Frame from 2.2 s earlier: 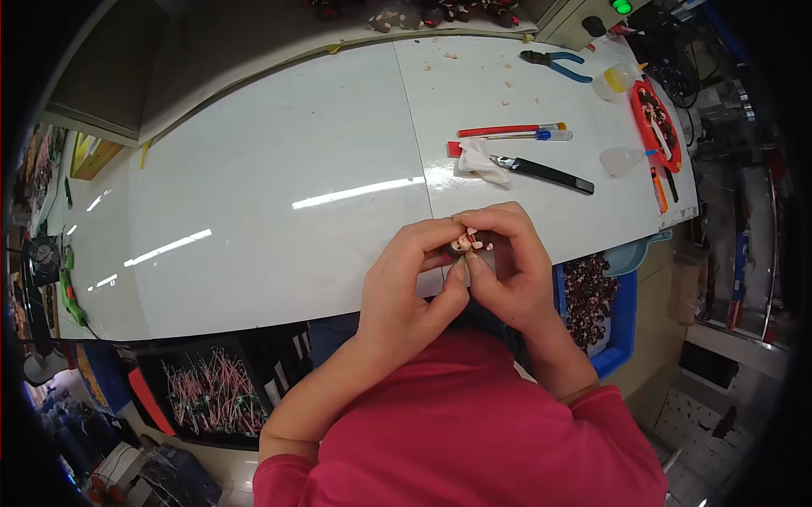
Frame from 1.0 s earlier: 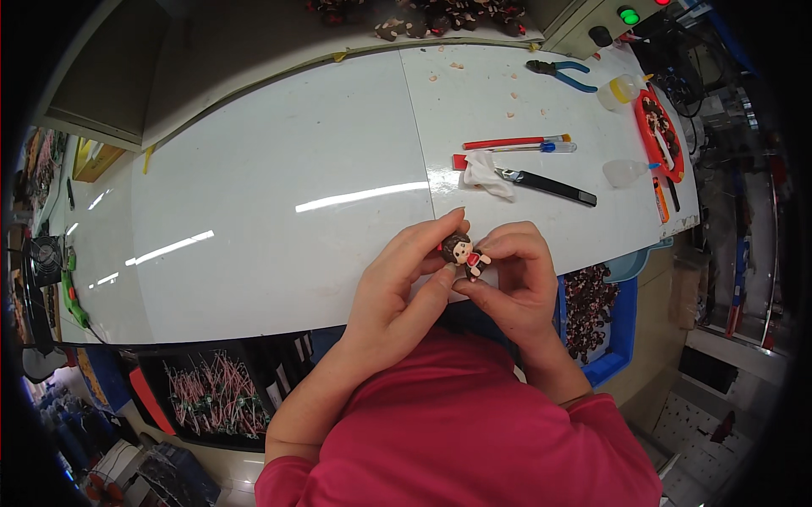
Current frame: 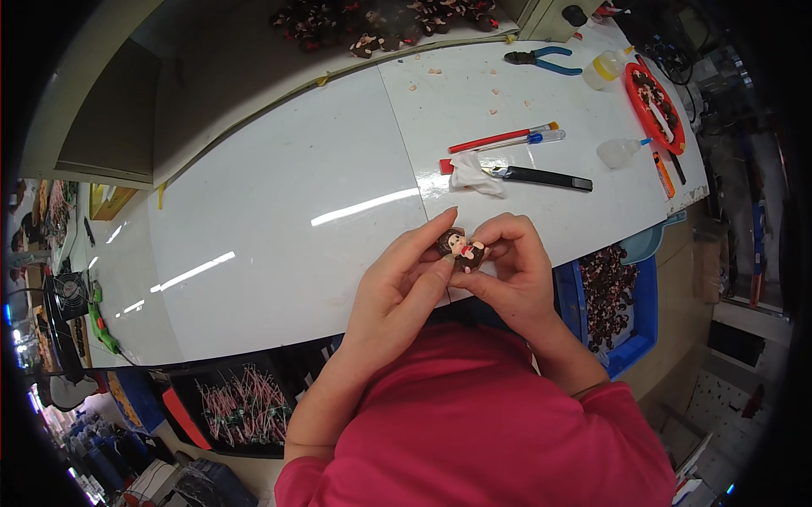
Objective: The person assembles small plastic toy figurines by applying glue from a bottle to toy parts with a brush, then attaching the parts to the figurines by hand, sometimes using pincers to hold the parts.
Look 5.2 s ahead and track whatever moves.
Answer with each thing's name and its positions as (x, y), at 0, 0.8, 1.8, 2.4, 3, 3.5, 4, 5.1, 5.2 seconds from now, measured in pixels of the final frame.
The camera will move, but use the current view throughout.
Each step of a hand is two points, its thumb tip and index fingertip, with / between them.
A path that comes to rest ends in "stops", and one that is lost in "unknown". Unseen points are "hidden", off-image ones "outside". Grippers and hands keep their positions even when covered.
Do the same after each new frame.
brown monkey figurine with red bow: (461, 247) (463, 250) (451, 249) (448, 251) (448, 252) (447, 255) (445, 261) (464, 250) (488, 235)
left hand: (444, 265)/(451, 213) (448, 267)/(453, 212) (433, 256)/(440, 216) (433, 262)/(437, 226) (424, 252)/(440, 225) (433, 264)/(434, 219) (426, 279)/(437, 234) (455, 268)/(455, 228) (480, 259)/(478, 221)
right hand: (455, 281)/(475, 240) (457, 279)/(480, 242) (457, 282)/(472, 242) (451, 277)/(468, 244) (454, 279)/(474, 246) (449, 285)/(471, 247) (448, 289)/(470, 257) (466, 279)/(489, 248) (493, 264)/(518, 229)

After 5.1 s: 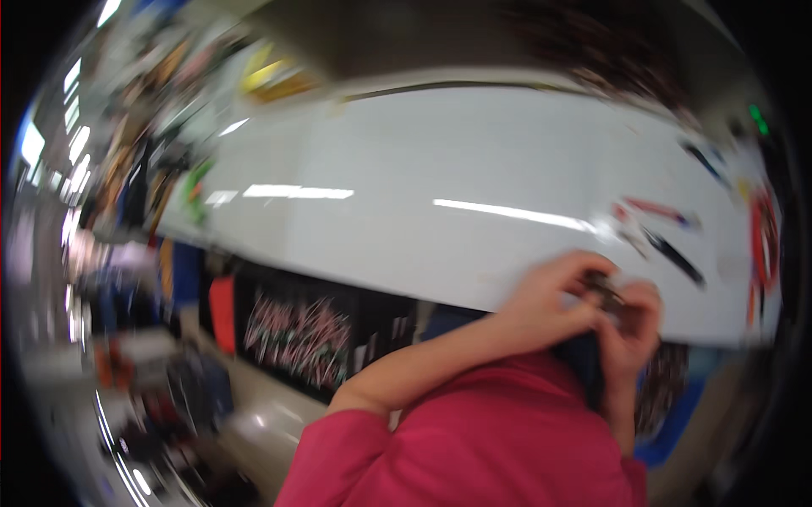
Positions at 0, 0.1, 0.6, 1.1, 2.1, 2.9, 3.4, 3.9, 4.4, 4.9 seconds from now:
brown monkey figurine with red bow: (604, 292) (626, 289) (630, 262) (626, 259) (623, 271) (624, 270) (623, 269) (623, 269) (617, 269) (603, 288)
left hand: (594, 303)/(608, 270) (616, 304)/(626, 273) (624, 294)/(626, 268) (623, 294)/(624, 267) (620, 299)/(624, 272) (620, 298)/(624, 271) (620, 298)/(623, 271) (619, 296)/(622, 271) (616, 295)/(619, 271) (597, 304)/(608, 264)
right hand: (591, 316)/(621, 299) (616, 314)/(646, 294) (638, 277)/(648, 255) (633, 274)/(642, 252) (628, 291)/(638, 270) (630, 289)/(640, 268) (627, 290)/(639, 269) (627, 289)/(639, 271) (625, 290)/(634, 269) (591, 306)/(618, 285)

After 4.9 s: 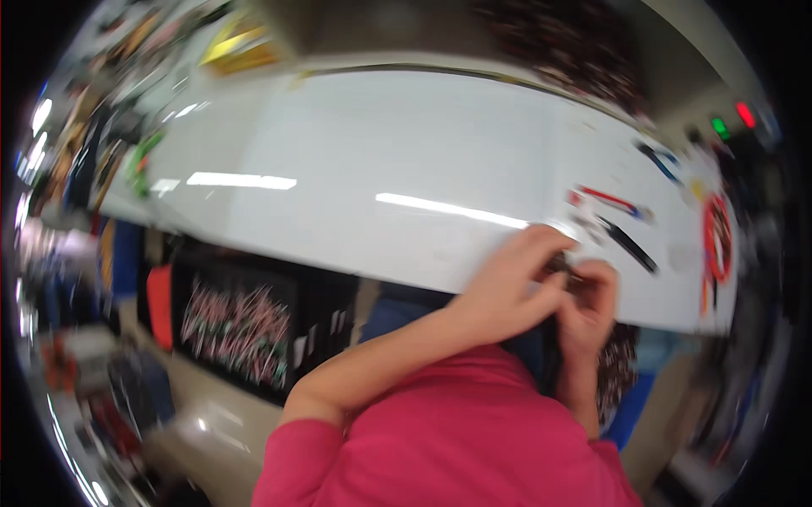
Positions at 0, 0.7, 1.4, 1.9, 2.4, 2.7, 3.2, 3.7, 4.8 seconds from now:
brown monkey figurine with red bow: (566, 271) (558, 275) (571, 262) (606, 258) (628, 290) hidden hidden hidden hidden
left hand: (560, 284)/(572, 245) (563, 296)/(578, 245) (518, 503)/(581, 481) outside outside outside (695, 468)/(694, 489) unknown
right hand: (552, 290)/(580, 270) (540, 294)/(574, 277) (561, 284)/(591, 267) (610, 276)/(610, 251) (642, 306)/(628, 286) (626, 379)/(629, 378) (618, 354)/(623, 342) (571, 322)/(574, 299) (560, 289)/(571, 291)

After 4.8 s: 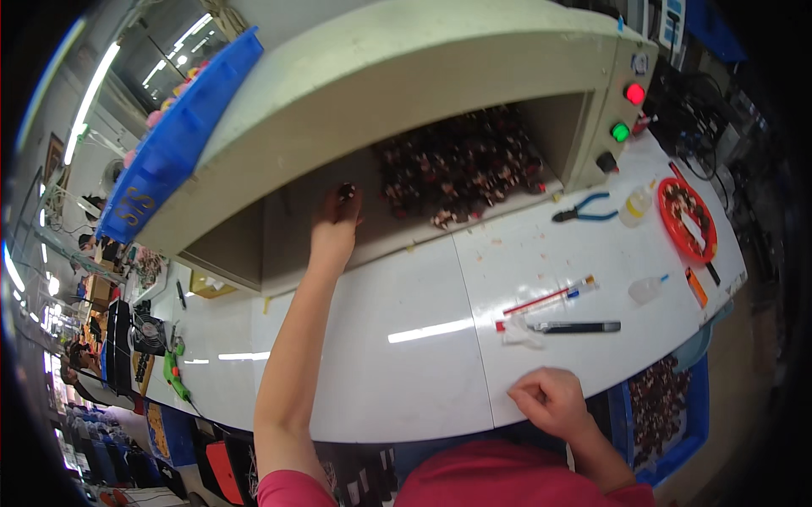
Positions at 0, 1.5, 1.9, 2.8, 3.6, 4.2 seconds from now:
brown monkey figurine with red bow: (345, 194) (500, 390) (501, 388) (492, 387) (493, 387) (499, 386)
left hand: (356, 194)/(353, 186) (487, 403)/(494, 360) (479, 400)/(488, 366) (480, 397)/(487, 363) (473, 383)/(493, 367) (475, 379)/(496, 372)
right hand: (509, 394)/(520, 390) (496, 414)/(511, 384) stops

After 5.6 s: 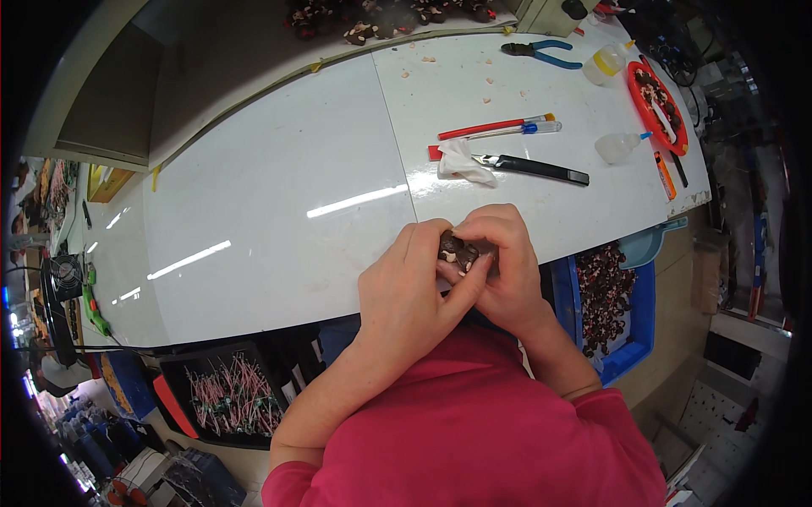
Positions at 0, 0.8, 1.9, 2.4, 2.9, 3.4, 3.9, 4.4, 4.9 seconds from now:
brown monkey figurine with red bow: (462, 252) (462, 256) (461, 267) (466, 268) (468, 266) (463, 261) (456, 259) (478, 259) (479, 255)
clear glue bottle with blue nozzle: (617, 147) (617, 147) (624, 217) (564, 264) (557, 264) (558, 265) (617, 195) (629, 156) (629, 156)
left hand: (480, 264)/(449, 236) (476, 266)/(447, 239) (474, 294)/(470, 236) (483, 300)/(479, 241) (486, 299)/(481, 241) (479, 289)/(470, 233) (481, 285)/(467, 234) (492, 273)/(481, 245) (496, 267)/(483, 236)
right hand: (439, 265)/(463, 228) (441, 267)/(460, 236) (602, 220)/(615, 190) (544, 307)/(563, 250) (539, 302)/(564, 249) (531, 302)/(557, 253) (592, 208)/(597, 189) (620, 209)/(652, 175) (475, 264)/(473, 235)

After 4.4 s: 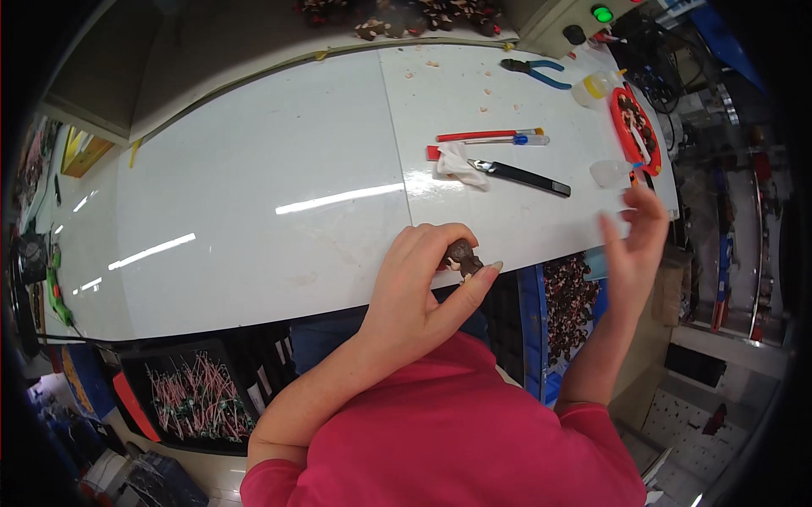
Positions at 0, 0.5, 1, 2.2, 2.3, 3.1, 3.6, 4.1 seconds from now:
brown monkey figurine with red bow: (464, 259) (467, 255) (477, 245) (500, 233) (493, 240) (498, 239) (506, 242) (517, 241)
left hand: (478, 273)/(468, 245) (481, 268)/(470, 237) (492, 263)/(469, 229) (572, 63)/(558, 64) (574, 67)/(564, 78) (597, 60)/(595, 72) (599, 44)/(597, 65) (596, 45)/(604, 62)
right hand: (594, 218)/(626, 189) (460, 264)/(467, 233) (462, 258)/(483, 229) (479, 244)/(510, 224) (475, 248)/(503, 229) (478, 246)/(514, 230) (482, 252)/(518, 232) (492, 249)/(531, 230)

